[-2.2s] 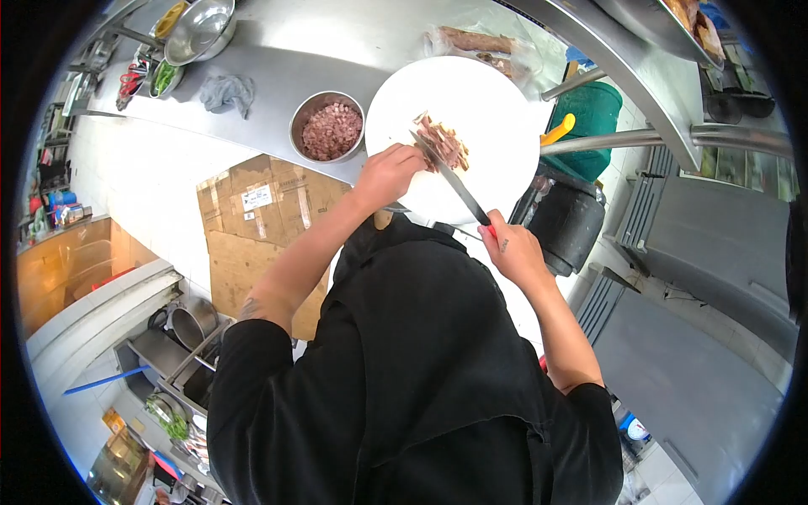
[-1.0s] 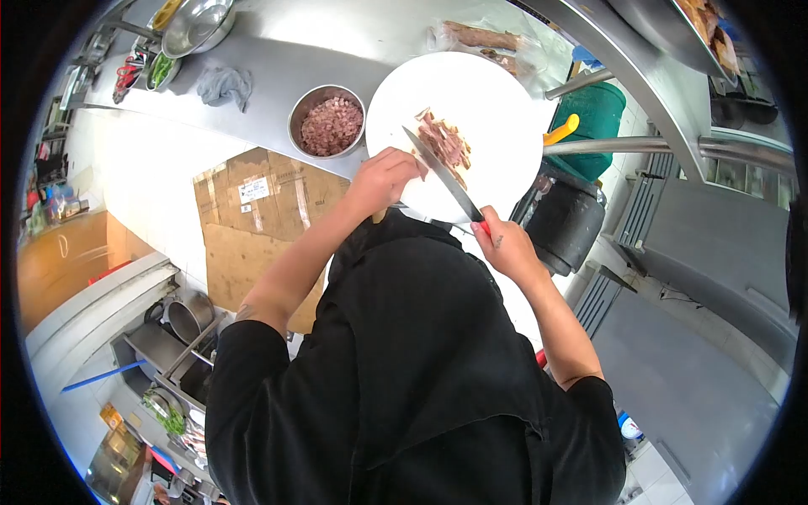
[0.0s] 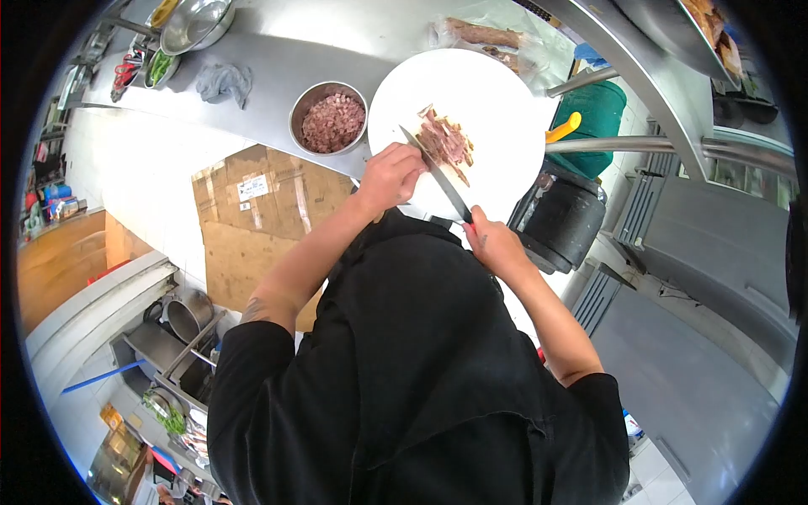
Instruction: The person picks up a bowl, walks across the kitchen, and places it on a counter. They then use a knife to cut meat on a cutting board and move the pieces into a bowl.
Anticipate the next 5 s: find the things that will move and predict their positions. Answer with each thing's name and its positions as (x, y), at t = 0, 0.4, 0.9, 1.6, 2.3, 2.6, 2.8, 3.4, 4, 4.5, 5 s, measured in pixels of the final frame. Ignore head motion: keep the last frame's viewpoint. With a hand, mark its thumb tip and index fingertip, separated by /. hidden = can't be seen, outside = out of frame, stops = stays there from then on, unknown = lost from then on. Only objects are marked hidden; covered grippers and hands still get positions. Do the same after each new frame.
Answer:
red-handled kitchen knife: (448, 189) (444, 179) (463, 182) (460, 189) (453, 189) (467, 182) (486, 179) (487, 192) (494, 196) (508, 181) (520, 192)
pile of cut pink meat: (443, 143) (446, 143) (447, 143) (447, 145) (446, 144) (444, 146) (443, 147) (443, 146) (450, 150) (448, 140) (457, 152)
left hand: (416, 170)/(421, 168) (418, 171)/(420, 170) (425, 165)/(431, 157) (425, 169)/(429, 163) (423, 165)/(427, 161) (428, 164)/(427, 160) (417, 136)/(420, 123) (425, 118)/(435, 116) (427, 142)/(445, 137) (450, 181)/(468, 180) (441, 153)/(465, 153)
right hand: (466, 226)/(476, 222) (462, 215)/(472, 211) (476, 220)/(487, 217) (477, 227)/(487, 223) (465, 226)/(477, 223) (479, 226)/(487, 215) (491, 225)/(498, 209) (489, 237)/(495, 225) (494, 239)/(502, 218) (504, 234)/(516, 209) (514, 240)/(527, 217)

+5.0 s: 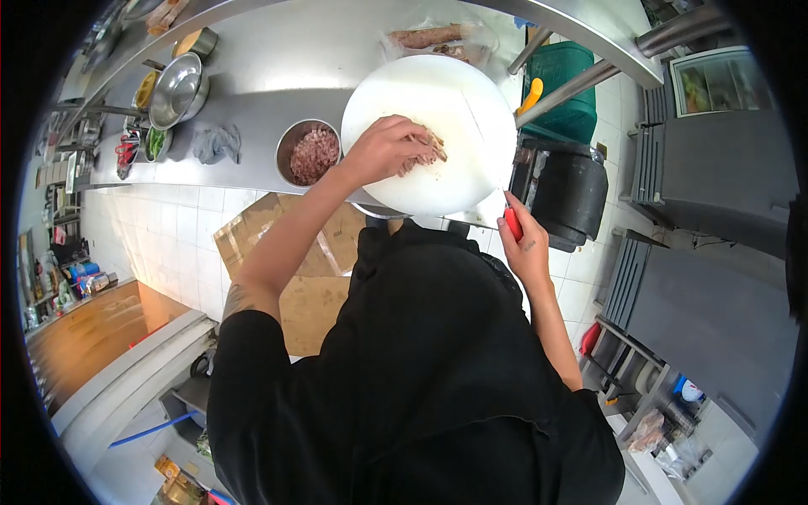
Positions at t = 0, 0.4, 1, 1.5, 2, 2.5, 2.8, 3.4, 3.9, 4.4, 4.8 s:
red-handled kitchen knife: (495, 170) (503, 183) (462, 148) (446, 150) (440, 151) (449, 151) (466, 141) (455, 151) (444, 157) (435, 148) (419, 132)
left hand: (409, 155)/(429, 148) (409, 179)/(443, 156) (443, 149)/(406, 111) (418, 149)/(410, 132) (417, 146)/(414, 138) (423, 151)/(418, 140) (429, 157)/(427, 145) (422, 153)/(414, 144) (414, 147)/(412, 138) stops
right hand: (502, 219)/(509, 193) (501, 228)/(508, 202) (478, 187)/(477, 164) (462, 184)/(472, 182) (460, 179)/(470, 177) (471, 181)/(484, 178) (480, 176)/(493, 175) (470, 184)/(483, 184) (464, 190)/(476, 187) (456, 177)/(469, 172) (437, 159)/(448, 153)

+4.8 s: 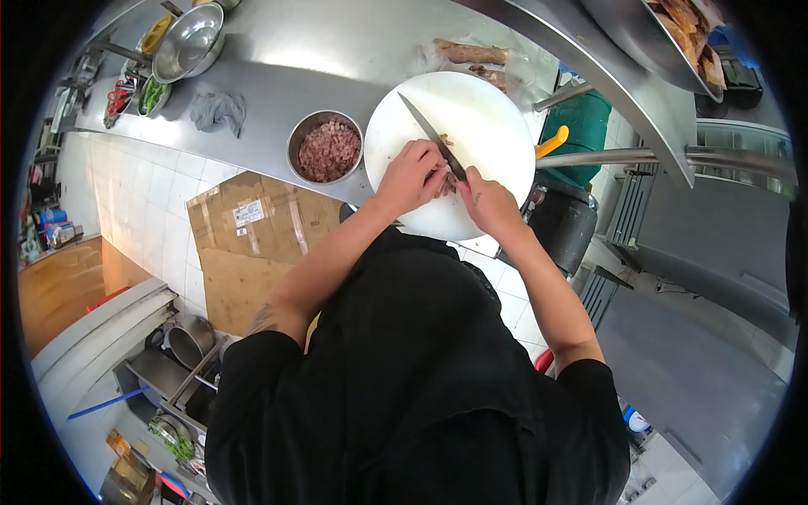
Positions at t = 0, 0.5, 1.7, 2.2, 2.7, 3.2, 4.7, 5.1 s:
red-handled kitchen knife: (448, 155) (445, 155) (440, 173) (435, 167) (453, 188) (441, 178) (452, 197) (444, 189)
pile of cut pink meat: (444, 181) (442, 181) (440, 166) (441, 165) (438, 167) (439, 164) (446, 164) (446, 164)
left hand: (441, 171)/(440, 163) (438, 172)/(437, 165) (429, 177)/(429, 170) (430, 187)/(425, 175) (427, 200)/(429, 182) (433, 198)/(431, 186) (426, 196)/(425, 189) (424, 197)/(425, 190)
right hand: (461, 186)/(472, 183) (460, 189)/(472, 187) (456, 207)/(466, 202) (447, 201)/(459, 195) (468, 224)/(479, 220) (453, 210)/(465, 203) (470, 230)/(480, 224) (463, 223)/(472, 216)

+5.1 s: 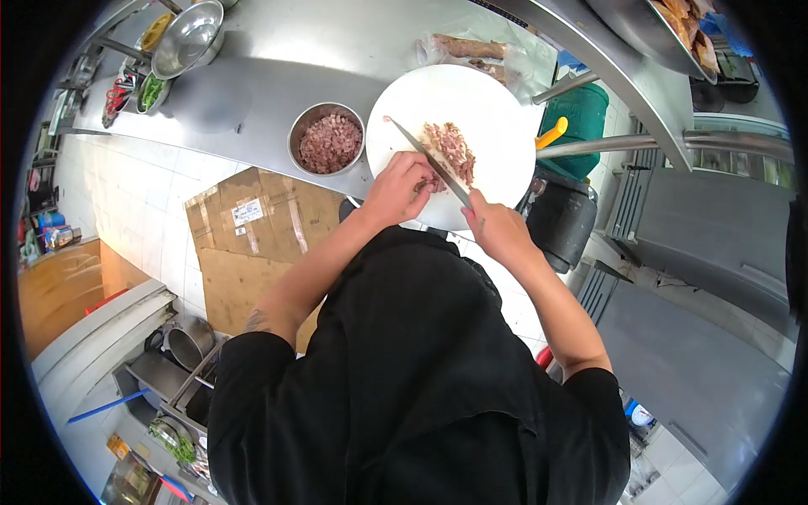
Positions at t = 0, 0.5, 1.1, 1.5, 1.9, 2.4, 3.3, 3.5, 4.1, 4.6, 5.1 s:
red-handled kitchen knife: (447, 178) (452, 194) (461, 175) (441, 179) (433, 175) (424, 166) (429, 185) (419, 174) (414, 170) (510, 177) (439, 165)
pile of cut pink meat: (448, 154) (447, 154) (438, 162) (446, 157) (446, 155) (445, 155) (443, 156) (443, 156) (444, 154) (433, 143) (447, 156)
left hand: (427, 186)/(428, 179) (422, 188)/(424, 180) (388, 123)/(393, 116) (418, 179)/(420, 171) (418, 185)/(419, 177) (420, 191)/(419, 180) (413, 188)/(413, 186) (408, 186)/(410, 186) (403, 192)/(408, 189) (465, 177)/(472, 177) (421, 164)/(420, 158)
right hand: (466, 211)/(475, 205) (465, 223)/(476, 216) (472, 217)/(482, 215) (457, 213)/(470, 210) (446, 204)/(455, 199) (439, 205)/(449, 198) (443, 220)/(452, 208) (432, 207)/(441, 197) (426, 204)/(436, 195) (506, 206)/(510, 211) (454, 202)/(464, 196)

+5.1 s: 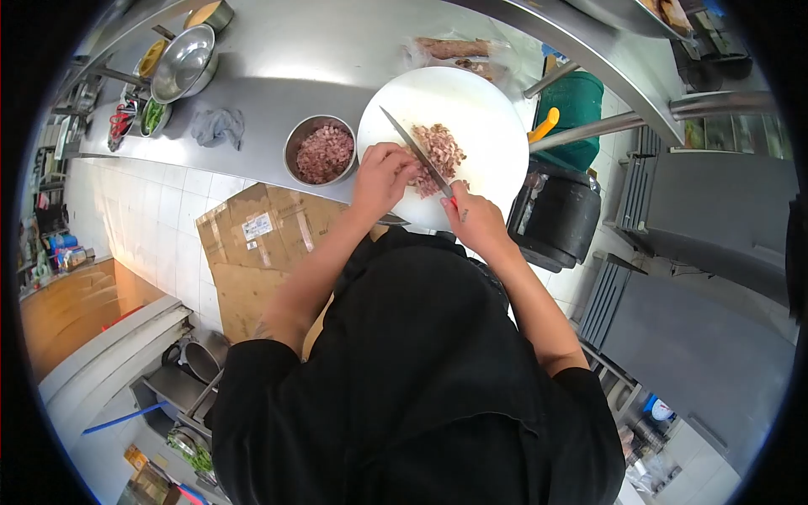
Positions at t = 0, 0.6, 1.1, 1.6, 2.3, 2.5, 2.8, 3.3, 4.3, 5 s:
red-handled kitchen knife: (429, 167) (414, 161) (414, 166) (407, 170) (421, 164) (451, 146) (449, 148) (448, 149) (502, 173) (479, 220)
left hand: (410, 167)/(409, 161) (403, 177)/(407, 173) (398, 181)/(404, 176) (391, 180)/(399, 178) (395, 189)/(399, 182) (420, 190)/(423, 183) (436, 214)/(436, 206) (397, 181)/(391, 156) (413, 149)/(397, 111) (434, 152)/(433, 119)
right hand: (446, 202)/(456, 195) (433, 198)/(441, 190) (433, 195)/(443, 187) (429, 201)/(438, 194) (437, 194)/(449, 186) (466, 184)/(477, 179) (464, 182)/(473, 176) (465, 180)/(474, 172) (509, 223)/(516, 193) (474, 249)/(473, 251)

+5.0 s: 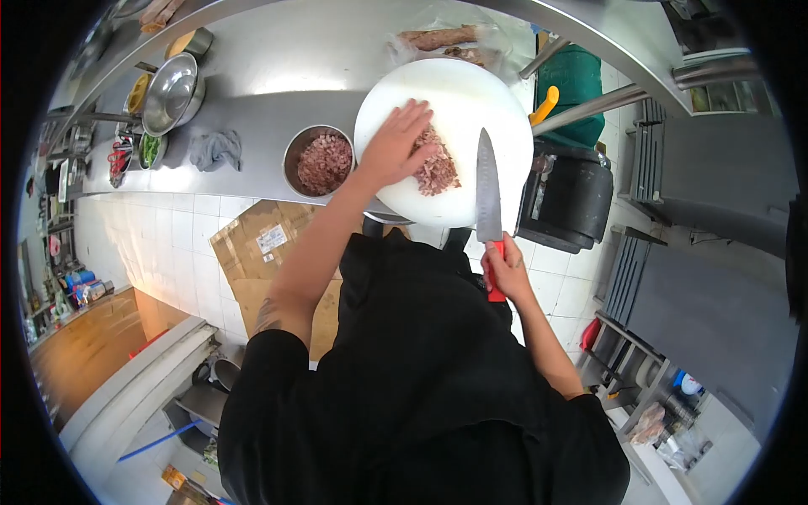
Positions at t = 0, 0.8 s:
red-handled kitchen knife: (489, 212) (361, 216)
pile of cut pink meat: (433, 164) (335, 147)
left hand: (433, 149)/(428, 114) (342, 133)/(340, 125)
right hand: (487, 242)/(486, 245) (361, 252)/(369, 241)

